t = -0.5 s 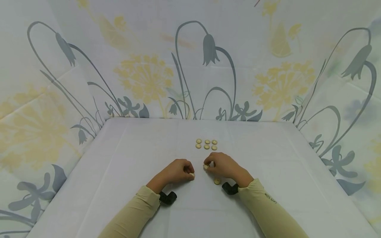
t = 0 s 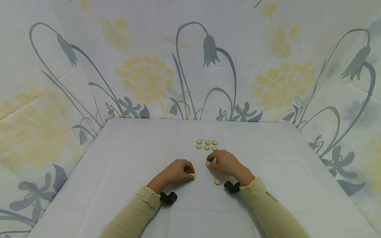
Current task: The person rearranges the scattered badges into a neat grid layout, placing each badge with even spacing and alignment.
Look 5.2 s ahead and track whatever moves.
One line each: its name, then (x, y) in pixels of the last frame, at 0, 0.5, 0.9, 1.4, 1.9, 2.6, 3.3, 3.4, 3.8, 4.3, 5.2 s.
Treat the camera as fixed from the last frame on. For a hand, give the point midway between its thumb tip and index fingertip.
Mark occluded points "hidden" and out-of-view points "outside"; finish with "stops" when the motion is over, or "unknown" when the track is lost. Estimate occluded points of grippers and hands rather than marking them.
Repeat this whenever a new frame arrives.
round cream badge: (208, 163) (212, 159) (214, 157) (215, 155) stops
right hand: (209, 163) (213, 159) (214, 157) (215, 155) (215, 154) (214, 154) (215, 154) (215, 155) (216, 157) (216, 163) (216, 173)

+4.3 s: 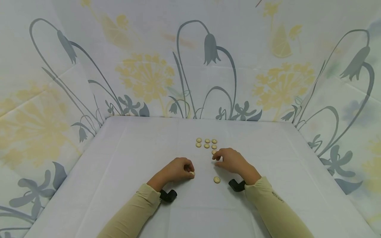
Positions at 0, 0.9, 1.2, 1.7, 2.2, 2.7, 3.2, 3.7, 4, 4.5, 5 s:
round cream badge: (217, 179) (217, 179) (217, 179) (216, 180) (216, 179) (216, 178) (215, 175) (214, 173) (213, 172) (213, 169) (212, 163)
right hand: (216, 162) (216, 172) (216, 173) (217, 178) (218, 180) (218, 179) (215, 175) (215, 174) (214, 172) (214, 170) (213, 164)

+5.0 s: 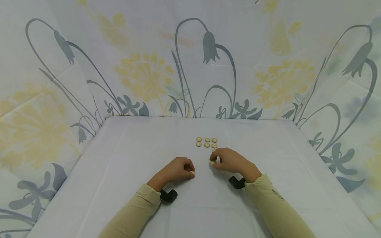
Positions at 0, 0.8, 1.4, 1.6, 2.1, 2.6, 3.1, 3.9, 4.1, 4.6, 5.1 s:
round cream badge: (212, 163) (210, 155) (209, 152) (208, 152) stops
right hand: (213, 164) (211, 155) (209, 152) stops

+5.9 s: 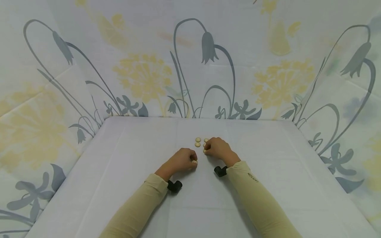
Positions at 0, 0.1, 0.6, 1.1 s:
round cream badge: (195, 162) (195, 160) (197, 153) (197, 151)
left hand: (198, 163) (198, 161) (200, 154) (199, 151)

